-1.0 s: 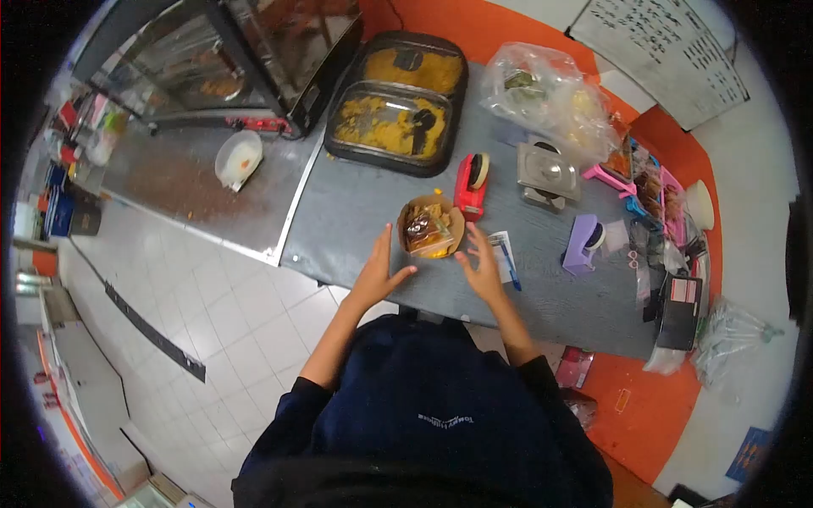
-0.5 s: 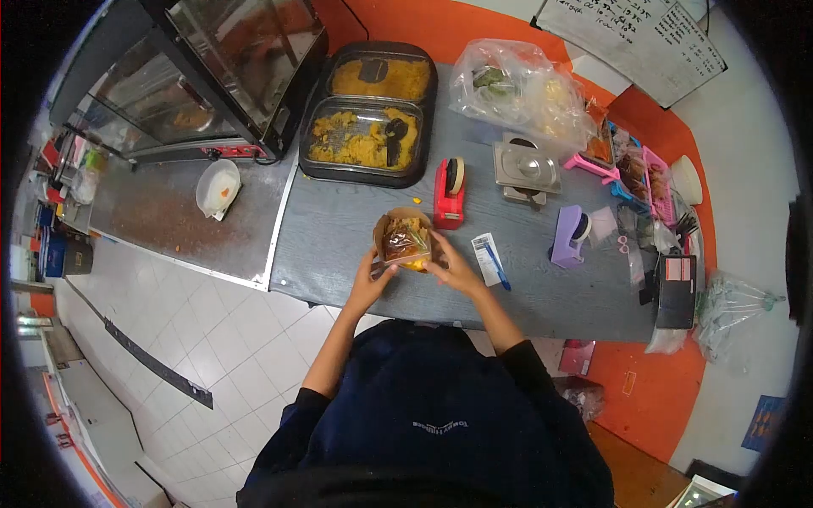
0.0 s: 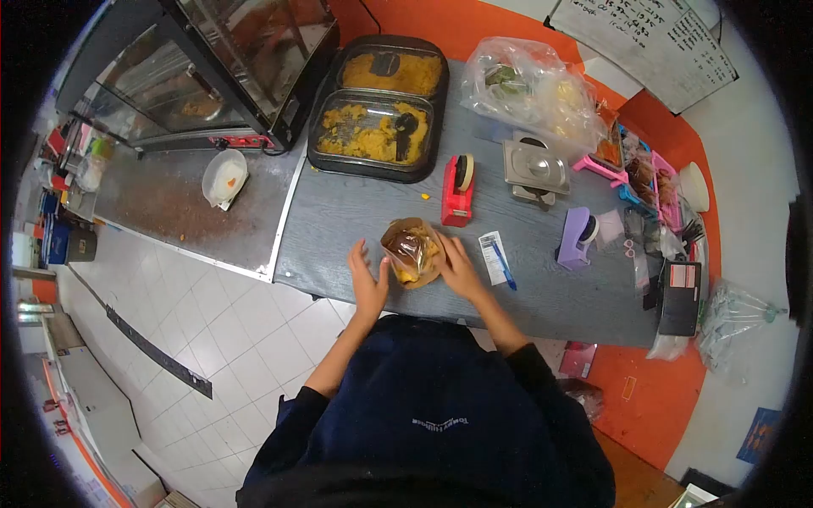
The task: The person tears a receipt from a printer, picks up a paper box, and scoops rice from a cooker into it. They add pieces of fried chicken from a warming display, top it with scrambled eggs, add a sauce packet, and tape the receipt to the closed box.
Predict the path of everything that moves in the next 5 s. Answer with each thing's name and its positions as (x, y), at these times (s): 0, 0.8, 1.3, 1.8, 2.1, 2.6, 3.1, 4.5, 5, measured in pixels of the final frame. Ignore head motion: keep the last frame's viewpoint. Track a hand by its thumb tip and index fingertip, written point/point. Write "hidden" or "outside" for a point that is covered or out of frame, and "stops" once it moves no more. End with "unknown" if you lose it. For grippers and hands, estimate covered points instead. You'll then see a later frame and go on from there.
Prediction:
brown paper food box: (413, 251) (409, 252) (418, 272) (433, 274) (438, 292) (441, 293) (438, 291) (459, 279) (454, 279)
white paper receipt: (494, 258) (494, 258) (494, 258) (494, 258) (494, 258) (494, 258) (494, 258) (441, 270) (450, 275)
left hand: (387, 258)/(370, 242) (411, 283)/(397, 251) (411, 288)/(410, 249) (432, 282)/(430, 248) (433, 304)/(431, 264) (432, 299)/(434, 262) (430, 299)/(440, 265) (446, 294)/(451, 266) (448, 292)/(447, 262)
right hand: (434, 258)/(438, 233) (421, 269)/(421, 248) (419, 300)/(428, 272) (448, 285)/(453, 269) (447, 288)/(452, 279) (437, 290)/(441, 284) (438, 291)/(446, 282) (459, 283)/(456, 277) (463, 218)/(456, 221)

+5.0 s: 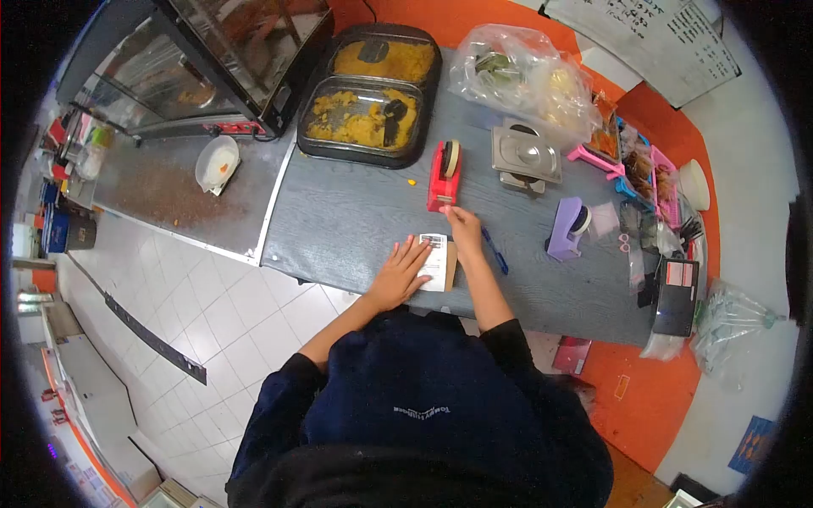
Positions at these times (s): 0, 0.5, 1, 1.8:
right hand: (447, 203)/(441, 207) (449, 234)/(448, 237) (468, 226)/(476, 224) (441, 217)/(442, 218)

